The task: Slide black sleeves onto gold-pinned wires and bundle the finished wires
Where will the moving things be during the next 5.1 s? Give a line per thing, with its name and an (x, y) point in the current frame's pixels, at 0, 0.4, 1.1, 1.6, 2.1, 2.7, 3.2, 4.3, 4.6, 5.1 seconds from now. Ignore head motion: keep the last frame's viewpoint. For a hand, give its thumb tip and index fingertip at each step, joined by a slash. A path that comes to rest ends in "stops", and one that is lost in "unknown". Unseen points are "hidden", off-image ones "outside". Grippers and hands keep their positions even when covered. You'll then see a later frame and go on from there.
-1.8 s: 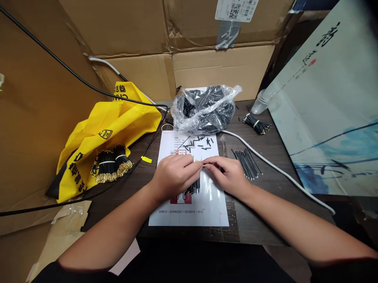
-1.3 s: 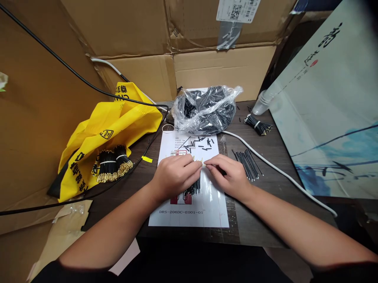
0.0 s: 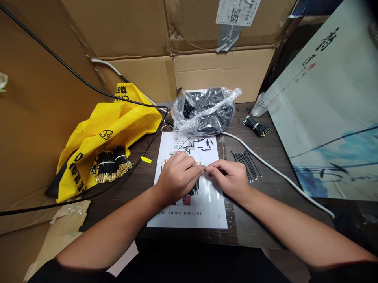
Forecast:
black gold-pinned wire: (202, 169) (203, 168) (198, 174) (198, 177) (201, 172) (233, 163) (234, 168) hidden hidden hidden
short black sleeve: (206, 169) (209, 168) (208, 172) (201, 164) (202, 159) (233, 155) (233, 161) hidden hidden hidden
left hand: (201, 172)/(203, 170) (206, 175)/(207, 172) (208, 178)/(207, 177) (206, 172)/(203, 177) (207, 173)/(209, 168) (215, 177)/(219, 171) (229, 155)/(232, 151) (197, 182)/(182, 177) (200, 179)/(186, 175) (199, 170)/(191, 169)
right hand: (207, 169)/(208, 172) (217, 164)/(211, 167) (215, 179)/(209, 170) (200, 188)/(199, 189) (203, 186)/(206, 192) (236, 175)/(243, 181) (238, 183)/(248, 171) (203, 158)/(201, 152) (204, 153)/(202, 152) (204, 153)/(205, 155)

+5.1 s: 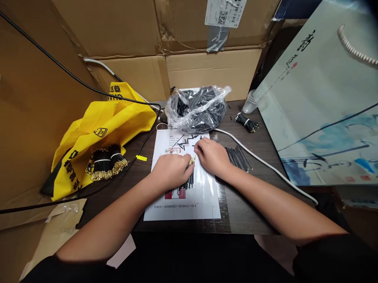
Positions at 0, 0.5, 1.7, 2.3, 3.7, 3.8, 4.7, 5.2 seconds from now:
black gold-pinned wire: (191, 162) (192, 162) (197, 164) (200, 165) (200, 160) (204, 160) (225, 156) hidden
short black sleeve: (196, 146) (198, 147) (207, 163) (206, 165) (201, 151) (201, 151) (225, 151) hidden
left hand: (193, 165)/(185, 165) (190, 164)/(185, 166) (198, 168)/(204, 164) (201, 169)/(203, 167) (204, 162)/(202, 159) (201, 159)/(198, 157) (192, 167)/(182, 170) (185, 164)/(179, 169)
right hand: (197, 149)/(198, 151) (199, 149)/(198, 150) (211, 164)/(212, 162) (210, 164)/(209, 165) (203, 173)/(205, 178) (207, 169)/(212, 176) (227, 166)/(231, 173) (203, 147)/(203, 147)

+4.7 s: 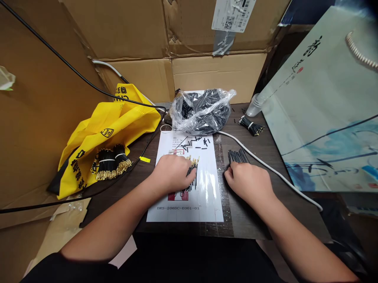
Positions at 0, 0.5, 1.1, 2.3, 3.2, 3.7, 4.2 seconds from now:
black gold-pinned wire: hidden (190, 161) (192, 163) (204, 164) (208, 170) (204, 167) (202, 164)
short black sleeve: hidden (203, 148) (202, 152) (210, 165) (211, 170) (213, 164) (210, 163)
left hand: (196, 169)/(185, 172) (189, 166)/(183, 171) (189, 168)/(183, 174) (201, 169)/(204, 165) (206, 173)/(208, 172) (207, 168)/(209, 167) (206, 165)/(208, 166)
right hand: (231, 169)/(235, 176) (207, 150)/(207, 150) (206, 153)/(207, 155) (214, 169)/(209, 166) (213, 169)/(212, 171) (219, 170)/(215, 159) (215, 173)/(210, 157)

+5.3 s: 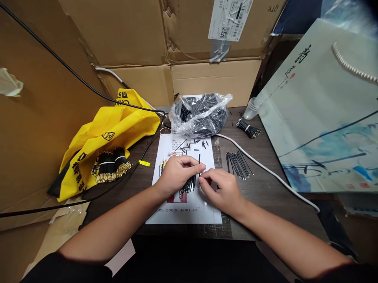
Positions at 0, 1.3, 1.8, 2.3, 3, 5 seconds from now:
banded bundle of sleeved black wires: (248, 129) (253, 127) (268, 190) (286, 262) (278, 252) hidden
black gold-pinned wire: (199, 168) (221, 165) stops
short black sleeve: (200, 158) (220, 157) stops
left hand: (207, 167)/(203, 170) (187, 152)/(194, 162) (185, 151)/(193, 160) stops
right hand: (202, 179)/(203, 184) (250, 133)/(254, 131) unknown

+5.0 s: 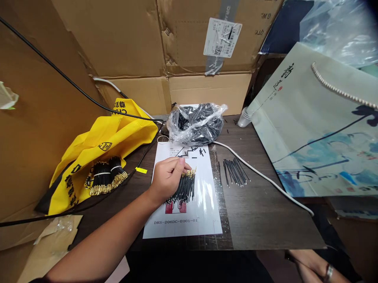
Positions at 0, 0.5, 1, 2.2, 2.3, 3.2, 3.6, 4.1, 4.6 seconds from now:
black gold-pinned wire: hidden hidden (186, 175) (192, 169) (196, 170) (200, 172) stops
left hand: (184, 160)/(190, 171) (176, 158)/(189, 165) (189, 176)/(183, 179) (193, 172)/(191, 177) (196, 174)/(196, 174) (199, 177)/(200, 175) stops

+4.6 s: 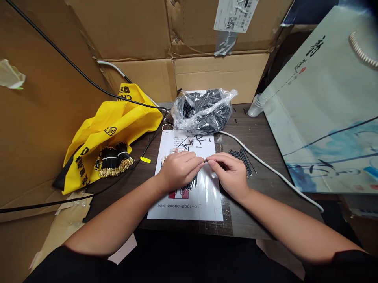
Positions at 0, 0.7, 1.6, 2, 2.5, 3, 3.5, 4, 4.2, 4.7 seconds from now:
black gold-pinned wire: (203, 161) (199, 164) (223, 158) hidden hidden hidden hidden hidden hidden hidden
black gold-pinned wire: hidden hidden hidden (194, 162) (201, 159) (207, 163) (205, 163) (203, 163) (203, 162) (202, 159)
short black sleeve: (206, 160) (199, 154) hidden hidden hidden hidden hidden hidden hidden hidden
short black sleeve: hidden hidden hidden (199, 143) (215, 157) (214, 161) (212, 161) (208, 161) (208, 161) (208, 155)
left hand: (202, 165)/(202, 163) (208, 159)/(202, 168) (194, 165)/(188, 165) (193, 164)/(187, 165) (200, 163)/(199, 164) (204, 168)/(206, 165) (205, 167)/(206, 166) (204, 166)/(206, 166) (205, 165)/(205, 167) (205, 160)/(204, 161)
right hand: (210, 163)/(206, 161) (202, 169)/(202, 172) (219, 161)/(222, 164) (202, 147)/(200, 149) (220, 158)/(214, 154) (218, 162)/(217, 158) (216, 163)/(215, 158) (213, 164)/(210, 159) (213, 165)/(209, 158) (214, 163)/(213, 150)

